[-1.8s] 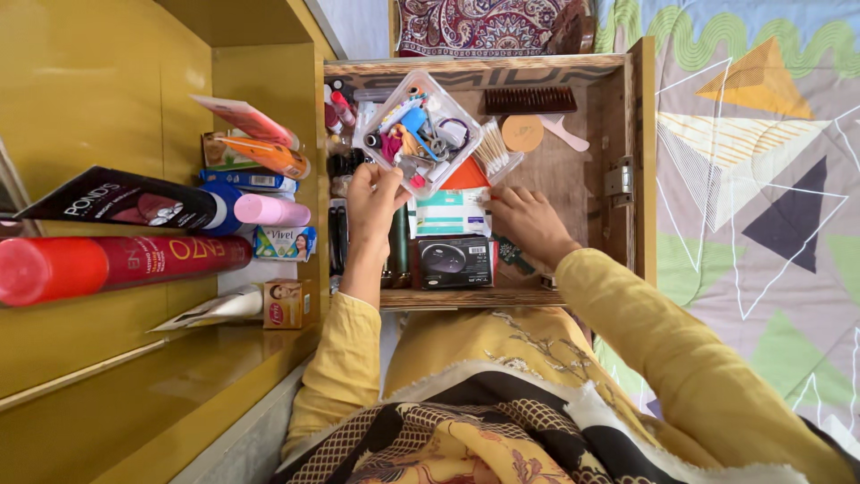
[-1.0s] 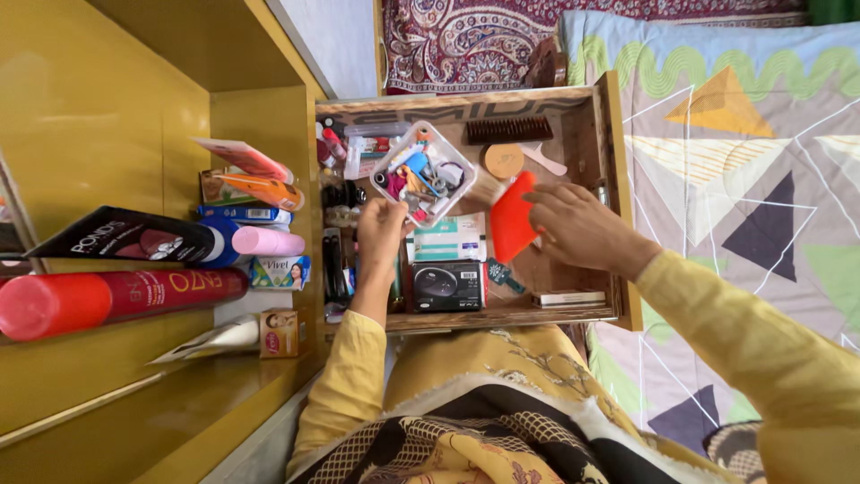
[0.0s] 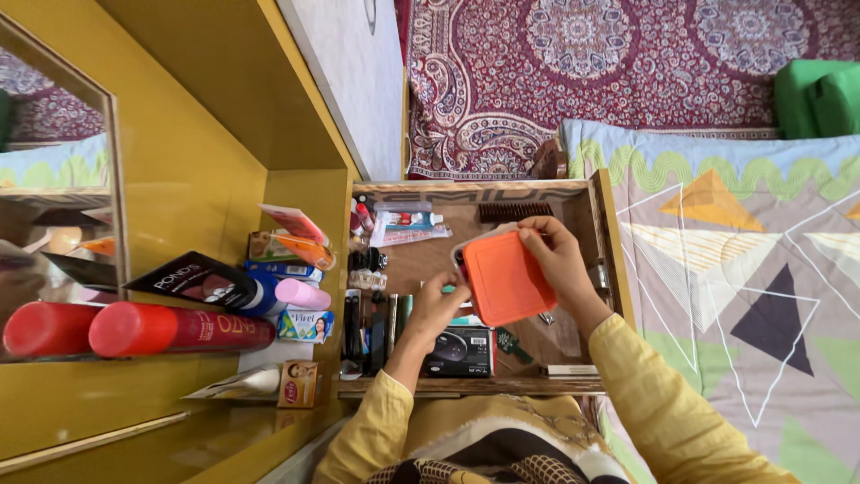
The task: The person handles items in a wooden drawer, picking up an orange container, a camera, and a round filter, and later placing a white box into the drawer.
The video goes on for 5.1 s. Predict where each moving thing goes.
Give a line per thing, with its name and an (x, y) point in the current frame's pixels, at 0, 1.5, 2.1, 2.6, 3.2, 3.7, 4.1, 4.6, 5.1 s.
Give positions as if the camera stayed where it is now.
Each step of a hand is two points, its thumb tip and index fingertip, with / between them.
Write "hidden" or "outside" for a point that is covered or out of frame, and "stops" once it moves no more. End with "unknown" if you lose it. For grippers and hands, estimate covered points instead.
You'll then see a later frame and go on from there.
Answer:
clear plastic container of small accessories: (486, 273) (497, 288) (504, 292) (471, 253) (477, 253) (498, 270) (504, 273) (494, 267) (509, 271)
orange square lid: (509, 276) (499, 285) (509, 286) (498, 285) (551, 238) (483, 221) stops
left hand: (468, 288)/(470, 289) (465, 261)/(473, 255) (453, 260)/(479, 263) (429, 248)/(462, 239) (416, 233)/(449, 233) (440, 237)/(469, 238) (450, 236)/(476, 231) (443, 240)/(468, 237) (454, 235)/(479, 241)
right hand: (524, 231)/(521, 227) (528, 238)/(507, 242) (527, 238)/(511, 236) (522, 245)/(520, 241) (586, 214)/(584, 210) (517, 234)/(519, 217) (495, 235)/(493, 227) (485, 240)/(479, 226) (500, 245)/(492, 231)

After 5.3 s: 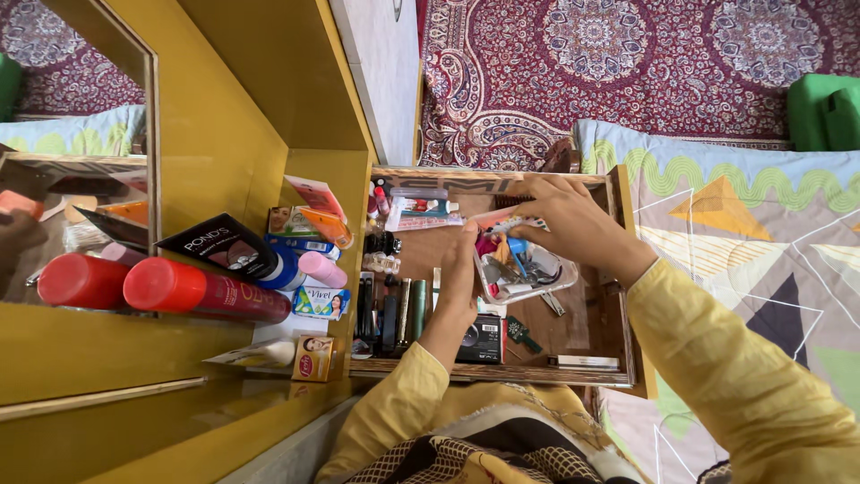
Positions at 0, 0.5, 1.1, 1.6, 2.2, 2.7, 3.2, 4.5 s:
clear plastic container of small accessories: (524, 259) (518, 256) (520, 248) (521, 234) (535, 257) (540, 254) (539, 256) (545, 265)
orange square lid: (503, 211) (496, 210) (499, 200) (535, 219) (570, 237) (544, 252) (541, 252) (546, 262)
left hand: (471, 222)/(492, 225) (464, 222)/(486, 220) (472, 211)/(496, 205) (468, 199)/(502, 203) (495, 214)/(515, 216) (483, 224)/(502, 212) (507, 235)/(507, 216) (520, 244)/(515, 241)
right hand: (514, 235)/(508, 216) (514, 211)/(514, 204) (517, 204)/(513, 194) (556, 222)/(548, 209) (601, 211)/(579, 204) (577, 237)/(589, 195) (573, 247)/(586, 201) (594, 228)/(568, 223)

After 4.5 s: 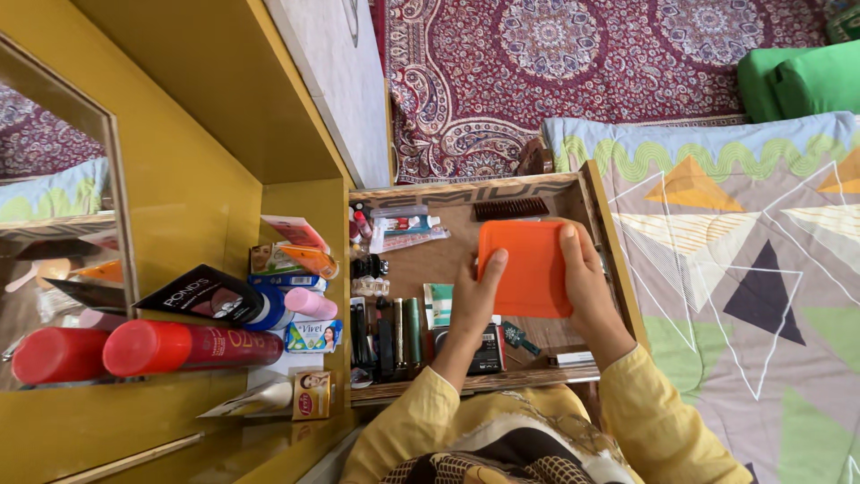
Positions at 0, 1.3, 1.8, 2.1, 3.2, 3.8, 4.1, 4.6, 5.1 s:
clear plastic container of small accessories: (527, 270) (442, 281) (439, 276) (457, 253) (563, 204) (559, 204) hidden hidden hidden
orange square lid: (528, 268) (441, 281) (438, 277) (455, 254) (561, 206) (556, 205) (565, 195) stops
dark brown comb: (511, 208) (511, 201) (517, 227) (536, 229) (628, 181) (625, 185) (626, 183) (628, 180) (500, 208)
round tan compact: hidden (516, 225) (516, 241) (528, 255) (538, 258) stops
left hand: (500, 253)/(496, 249) (408, 269)/(412, 268) (405, 263)/(413, 258) (424, 240)/(429, 238) (552, 192)/(534, 180) (545, 188)/(532, 195) (575, 230)/(532, 184) (582, 220)/(536, 176) (506, 202)/(508, 193)
right hand: (569, 229)/(544, 226) (538, 222)/(530, 200) (541, 228)/(525, 213) (554, 239)/(542, 225) (638, 196)/(640, 183) (637, 197)/(638, 185) (638, 195)/(640, 183) (636, 192)/(637, 178) (596, 199)/(598, 168)

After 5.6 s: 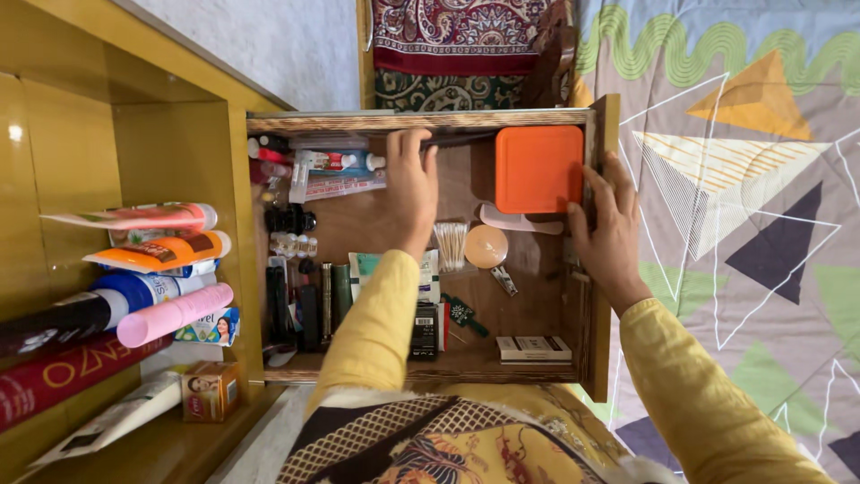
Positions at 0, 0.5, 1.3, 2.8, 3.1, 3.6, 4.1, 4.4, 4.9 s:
pale pink comb: (519, 222) (519, 222) (500, 225) (455, 158) (463, 147) (477, 138) (483, 142) stops
round tan compact: (485, 246) (485, 246) (485, 246) (485, 246) (485, 246) (485, 246) (485, 246) (489, 247) (460, 179)
left hand: (434, 148)/(426, 132) (468, 146)/(433, 132) (391, 257)/(390, 247) (425, 174)/(425, 166) (440, 155)/(435, 147) (468, 148)/(462, 136) (491, 250)/(481, 203) (486, 263)/(490, 222) (473, 204)/(449, 153)
right hand: (574, 208)/(586, 166) (574, 207)/(583, 168) (516, 259)/(511, 235) (569, 233)/(592, 195) (570, 223)/(593, 184) (547, 231)/(548, 219) (555, 230)/(554, 228) stops

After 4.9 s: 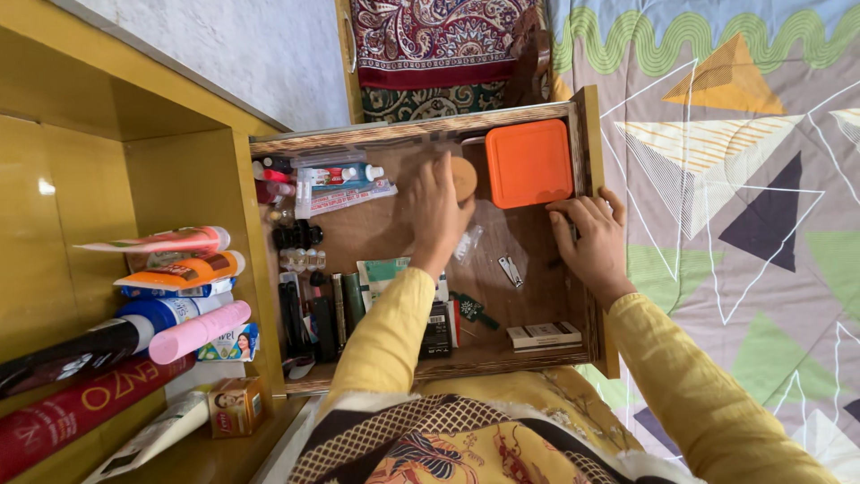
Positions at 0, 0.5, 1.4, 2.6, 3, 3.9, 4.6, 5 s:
round tan compact: (457, 177) (466, 160) (459, 193) stops
clear bag of cotton swabs: (465, 243) (465, 243) (438, 248) (356, 274) stops
black camera-like box: (435, 331) (435, 331) (435, 331) (383, 382) (397, 382) (357, 314) (335, 331) (341, 328)
small white box: (543, 335) (543, 335) (543, 335) (543, 335) (543, 335) (524, 341) (512, 309) (531, 307)
left hand: (472, 199)/(445, 151) (473, 186)/(455, 134) (446, 248)/(431, 233) (375, 344)/(356, 322) (402, 355)/(381, 323) (343, 302)/(335, 284) (323, 320)/(313, 301) (324, 317)/(316, 298)
right hand: (556, 212)/(553, 209) (556, 208)/(553, 207) (481, 264)/(488, 238) (422, 345)/(429, 323) (430, 360)/(432, 332) (527, 354)/(523, 325) (502, 299)/(503, 283) (525, 286)/(515, 285)

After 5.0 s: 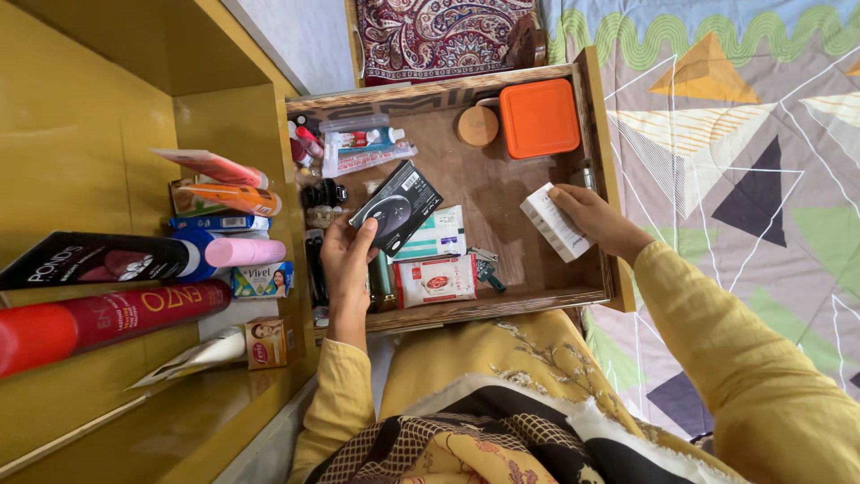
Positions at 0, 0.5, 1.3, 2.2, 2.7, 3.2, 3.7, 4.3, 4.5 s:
black camera-like box: (396, 208) (396, 215) (538, 213) (551, 214) (560, 211) (566, 221) stops
small white box: (556, 222) (483, 209) (471, 182) stops
left hand: (370, 222)/(359, 213) (367, 229)/(362, 223) (524, 208)/(502, 197) (532, 209)/(522, 195) (536, 243)/(538, 189) (524, 224)/(516, 184) (453, 223)/(425, 191) (344, 283)/(325, 270) (325, 282)/(303, 268)
right hand: (553, 193)/(541, 202) (494, 200)/(498, 186) (600, 182)/(603, 155) (601, 189)/(607, 160) (601, 190)/(609, 160) (597, 191)/(601, 162) (480, 221)/(470, 204) (361, 268)/(344, 252) (348, 258)/(333, 245)

